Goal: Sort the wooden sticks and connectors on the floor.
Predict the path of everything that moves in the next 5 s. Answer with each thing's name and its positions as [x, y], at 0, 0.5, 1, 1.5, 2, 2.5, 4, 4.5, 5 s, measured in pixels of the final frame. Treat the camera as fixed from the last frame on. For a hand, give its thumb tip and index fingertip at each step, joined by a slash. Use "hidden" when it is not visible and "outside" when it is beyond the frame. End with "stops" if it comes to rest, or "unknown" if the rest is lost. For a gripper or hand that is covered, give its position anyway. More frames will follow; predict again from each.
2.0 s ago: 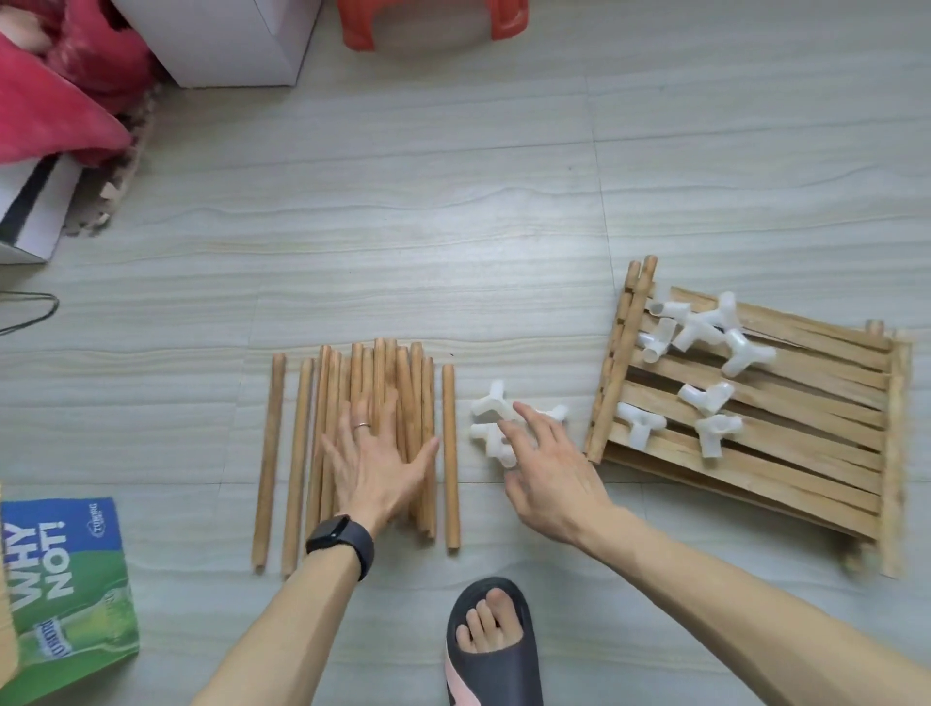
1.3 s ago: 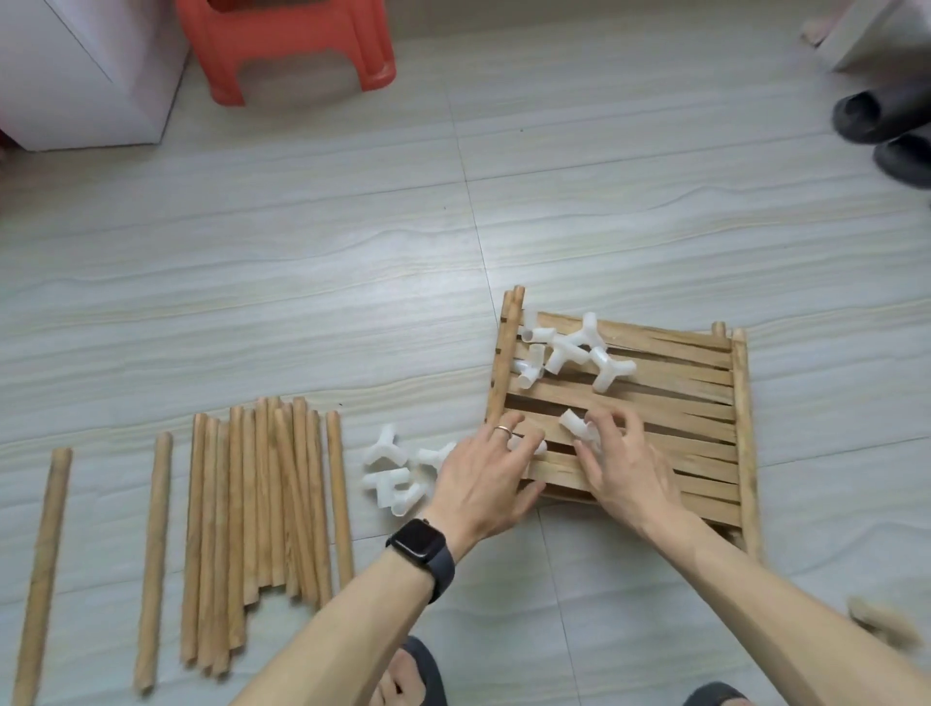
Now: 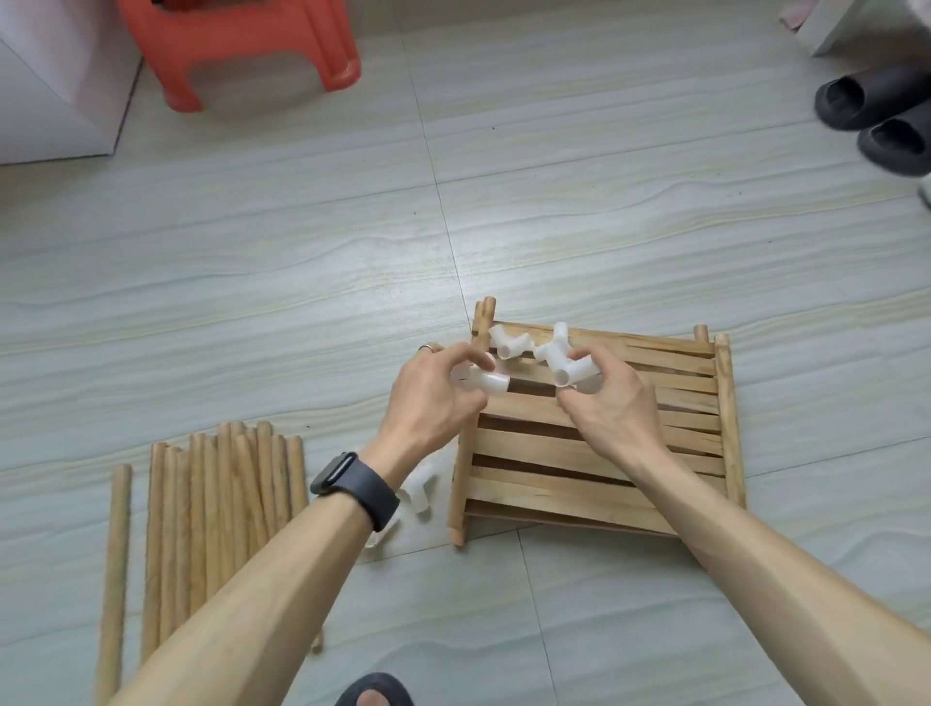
white plastic three-way connector: [480, 378] [339, 505] hidden hidden hidden hidden hidden hidden hidden
pair of white plastic connectors: [577, 373] [362, 466] hidden hidden hidden hidden hidden hidden hidden
white plastic three-way connector: [465, 374] [330, 500] hidden hidden hidden hidden hidden hidden hidden
white plastic three-way connector: [492, 381] [346, 507] hidden hidden hidden hidden hidden hidden hidden
white plastic three-way connector: [509, 344] [509, 344] [509, 344] [509, 344] [511, 355] [552, 444] [329, 449] hidden hidden
white plastic three-way connector: [556, 344] [556, 344] [556, 344] [555, 335] [557, 340] [570, 397] [361, 463] hidden hidden
white plastic three-way connector: [580, 385] [580, 385] [580, 385] [580, 385] [596, 391] [612, 397] [395, 470] hidden hidden
left hand: [480, 393]/[496, 368] [340, 518]/[348, 489] [328, 451]/[302, 421] [331, 423]/[343, 408] [384, 431]/[383, 403] [538, 435]/[551, 366] [343, 443]/[338, 429] [354, 450]/[362, 432] [84, 549]/[30, 539]
right hand: [558, 386]/[564, 363] [361, 476]/[362, 449] [374, 476]/[401, 436] [482, 363]/[509, 339] [508, 365]/[519, 354] [614, 403]/[612, 403] [402, 482]/[402, 486] [343, 511]/[340, 480] [352, 525]/[361, 485]

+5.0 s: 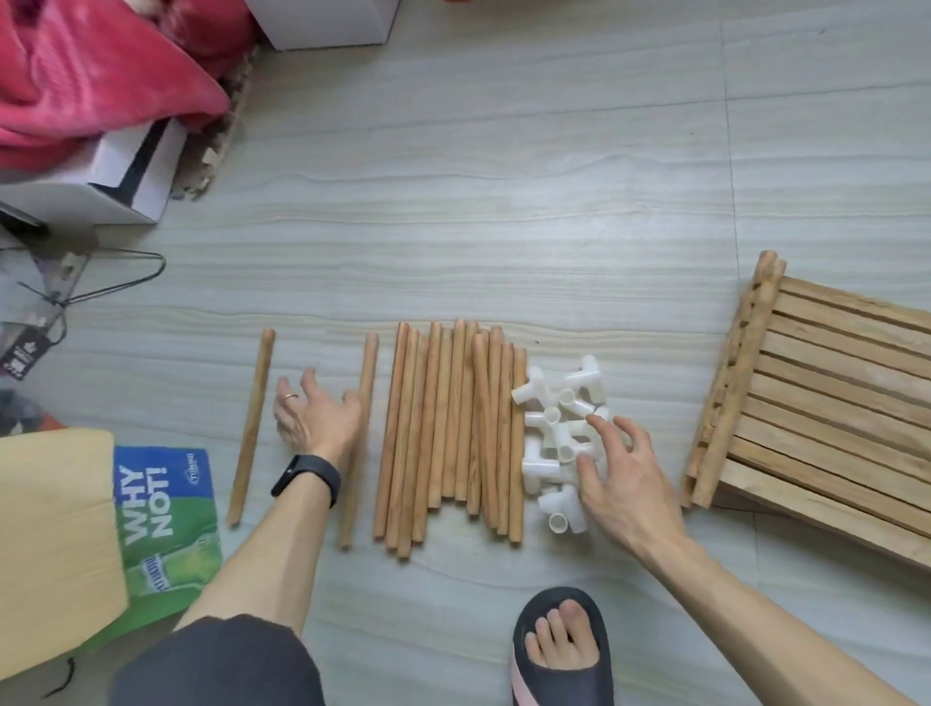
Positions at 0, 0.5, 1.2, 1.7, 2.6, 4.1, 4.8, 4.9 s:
slatted wooden panel: [866, 415] [866, 415] [866, 415] [866, 415] [866, 415] outside outside outside
stack of slatted wooden panels: [851, 431] [851, 431] [851, 431] [851, 431] [851, 431] [913, 447] outside outside
round wooden stick: [252, 426] [309, 428] [369, 429] [375, 421] stops
round wooden stick: [358, 441] [358, 441] [382, 428] stops
left hand: [347, 394]/[310, 374] [314, 440]/[306, 430] [461, 435]/[401, 400] [488, 444]/[424, 393] [478, 440]/[460, 413] [730, 428]/[707, 406] outside outside
right hand: [583, 449]/[591, 414] [562, 448]/[595, 407] [563, 470]/[614, 416] [570, 491]/[594, 421] [492, 528]/[502, 505] outside outside outside

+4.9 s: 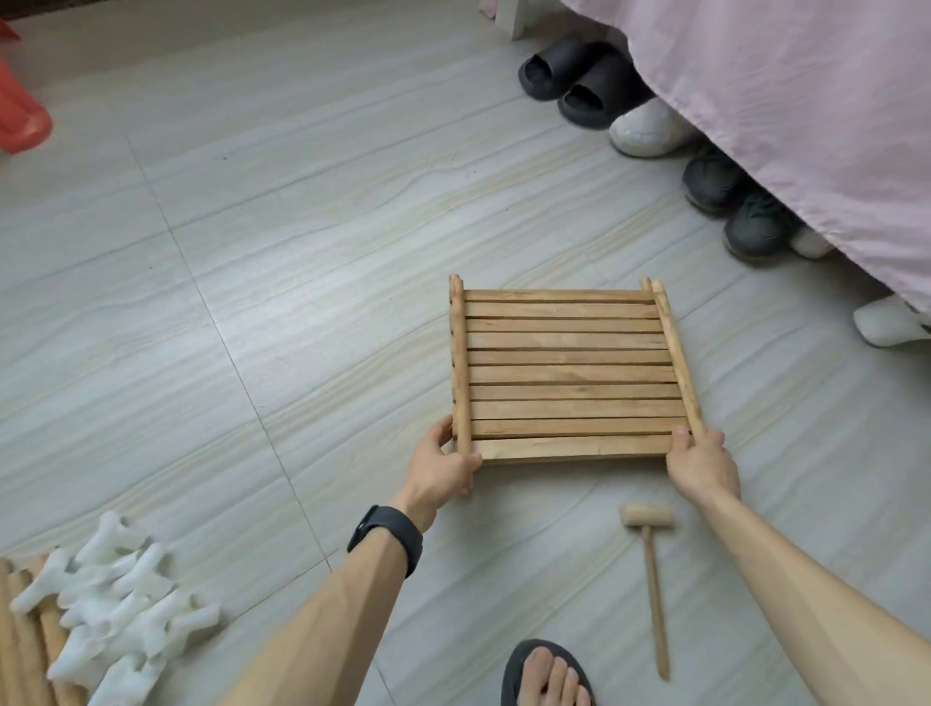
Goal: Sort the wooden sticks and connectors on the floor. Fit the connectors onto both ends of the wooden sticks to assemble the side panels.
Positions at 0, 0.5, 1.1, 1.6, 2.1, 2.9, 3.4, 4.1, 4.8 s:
slatted wooden panel: [567, 370] [623, 379] [315, 429] [359, 473] [346, 483] [343, 532] stops
stack of slatted wooden panels: [567, 381] [594, 367] stops
white plastic three-way connector: hidden hidden hidden hidden hidden [130, 570] [124, 525] [261, 488] [252, 469]
left hand: [473, 458]/[459, 417] [519, 451]/[501, 403] [170, 548]/[172, 489] [255, 557]/[246, 543] [250, 575]/[230, 572] [103, 635]/[141, 560] [105, 531]/[117, 509] [265, 502]/[258, 478] [242, 463]/[255, 461]
right hand: [683, 427]/[704, 444] [757, 450]/[772, 457] [460, 473]/[469, 466] [497, 499]/[525, 476] [497, 491]/[499, 476] [335, 582]/[314, 528] [260, 556]/[282, 560] [267, 487]/[270, 473] [264, 456]/[259, 457]

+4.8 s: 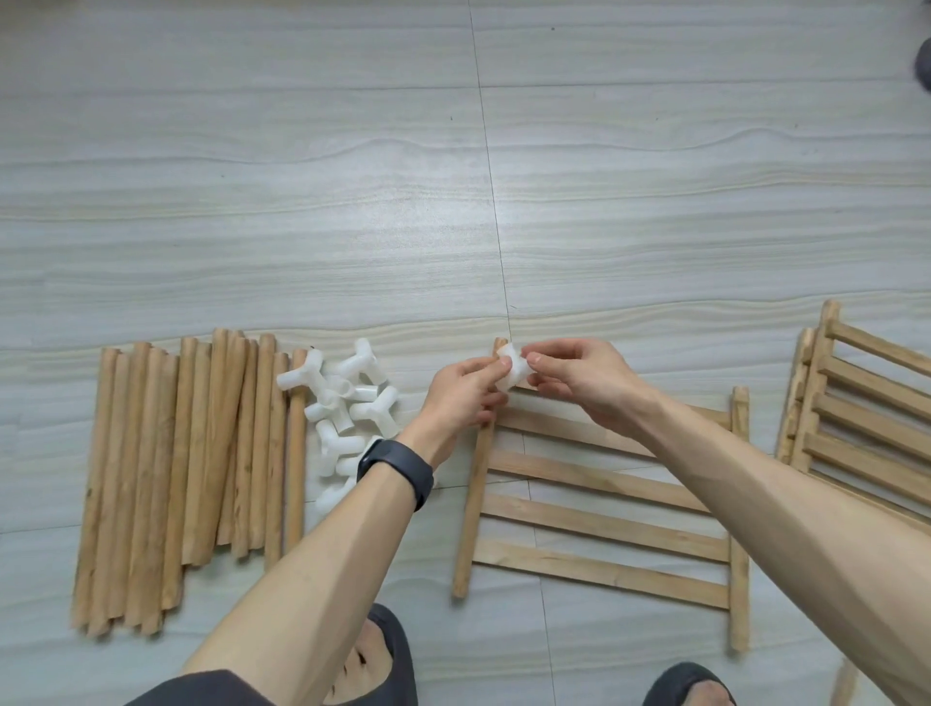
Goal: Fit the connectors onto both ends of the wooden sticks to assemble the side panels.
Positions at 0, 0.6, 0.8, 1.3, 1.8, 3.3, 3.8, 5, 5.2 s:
slatted wooden panel: [611, 483] [611, 483] [611, 483] [609, 480] [615, 486] [623, 508] stops
white plastic three-way connector: [511, 367] [516, 338] [537, 317] [520, 315] [512, 329] [518, 343] [518, 347] [526, 342] [527, 345]
left hand: [510, 358]/[511, 359] [520, 361]/[506, 342] [498, 343]/[480, 327] [506, 366]/[503, 349] [506, 365]/[490, 338] [511, 399]/[489, 403] stops
right hand: [528, 360]/[521, 358] [519, 351]/[515, 335] [532, 326]/[524, 307] [523, 319]/[514, 304] [524, 335]/[510, 317] [514, 351]/[504, 337] [529, 349]/[509, 338] [517, 349]/[517, 342] [534, 351]/[519, 337]

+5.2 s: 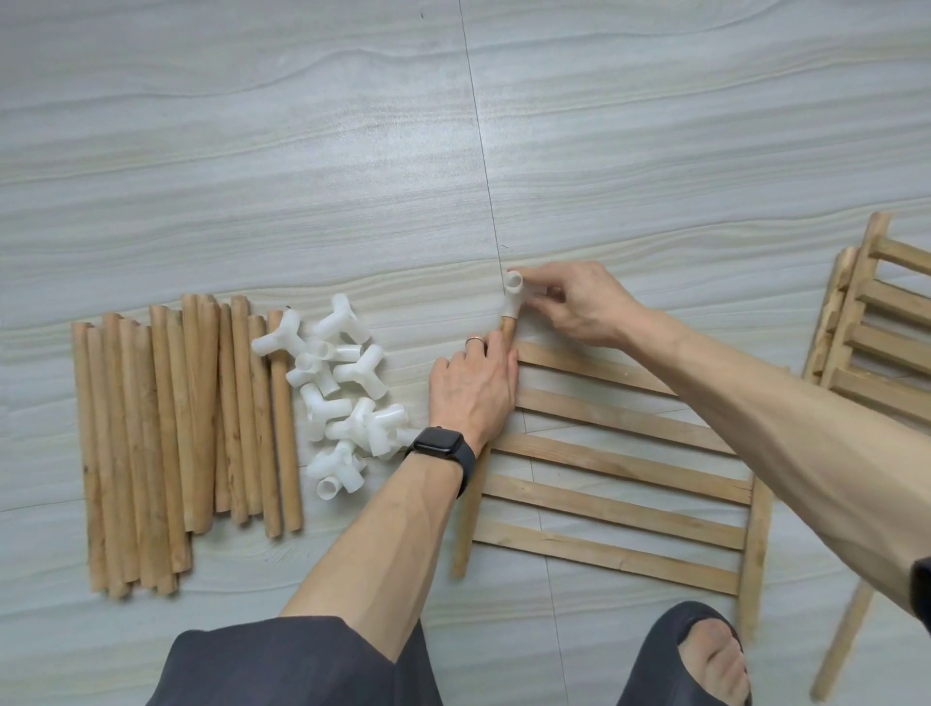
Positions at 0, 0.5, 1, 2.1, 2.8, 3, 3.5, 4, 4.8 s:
slatted wooden panel: [623, 467] [626, 468] [624, 473] [623, 486] [628, 469] [628, 469] [628, 469] [628, 469] [581, 440]
white plastic three-way connector: hidden hidden hidden [309, 371] [310, 381] [311, 383] [553, 325] [727, 386] [753, 313]
left hand: [512, 349]/[489, 354] [514, 347]/[490, 350] [512, 348]/[489, 349] [492, 391]/[475, 369] [322, 358]/[293, 333] [314, 364]/[306, 353] [522, 286]/[502, 318] [688, 376]/[685, 412] [593, 432]/[586, 331]
right hand: [528, 296]/[512, 281] [543, 295]/[519, 280] [543, 294]/[518, 283] [550, 355]/[540, 278] [541, 466]/[549, 391] [515, 469]/[527, 388] [563, 359]/[566, 310] [735, 385]/[697, 364] [757, 296]/[740, 287]

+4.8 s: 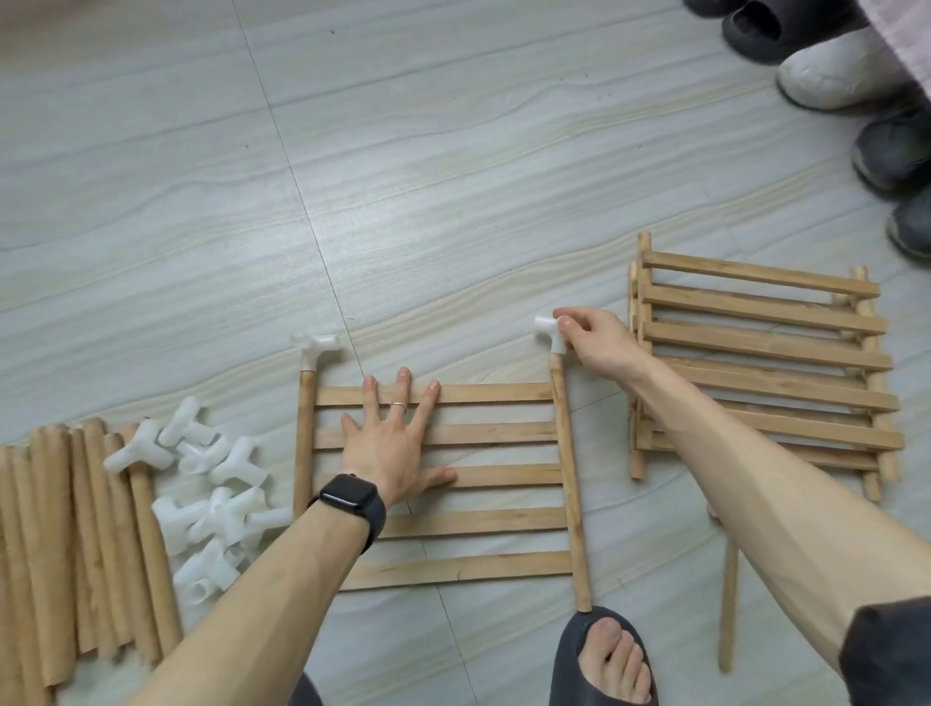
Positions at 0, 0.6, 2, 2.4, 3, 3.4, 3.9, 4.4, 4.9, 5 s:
slatted wooden panel: [436, 477] [434, 478] [433, 400] [433, 400] [433, 400] [445, 389] [465, 380] stops
white plastic three-way connector: [553, 332] [542, 346] [498, 291] stops
white plastic three-way connector: [262, 520] [262, 520] [254, 531] [369, 496] [380, 521] [395, 535] [385, 542] [364, 540] [354, 537] [353, 536]
left hand: [460, 467]/[434, 377] [460, 469]/[435, 378] [254, 505]/[234, 477] [350, 512]/[359, 489] [371, 512]/[383, 513] [327, 478]/[310, 470] [368, 482]/[359, 469] [359, 476]/[365, 478] [355, 480]/[358, 476] [352, 486]/[356, 476]
right hand: [563, 317]/[556, 311] [558, 326]/[543, 329] [406, 494]/[421, 428] [380, 500]/[371, 498] [358, 543]/[381, 506] [367, 571]/[389, 518] [362, 571]/[388, 535] [341, 559]/[360, 536] [333, 550]/[343, 541] [331, 555]/[338, 548]

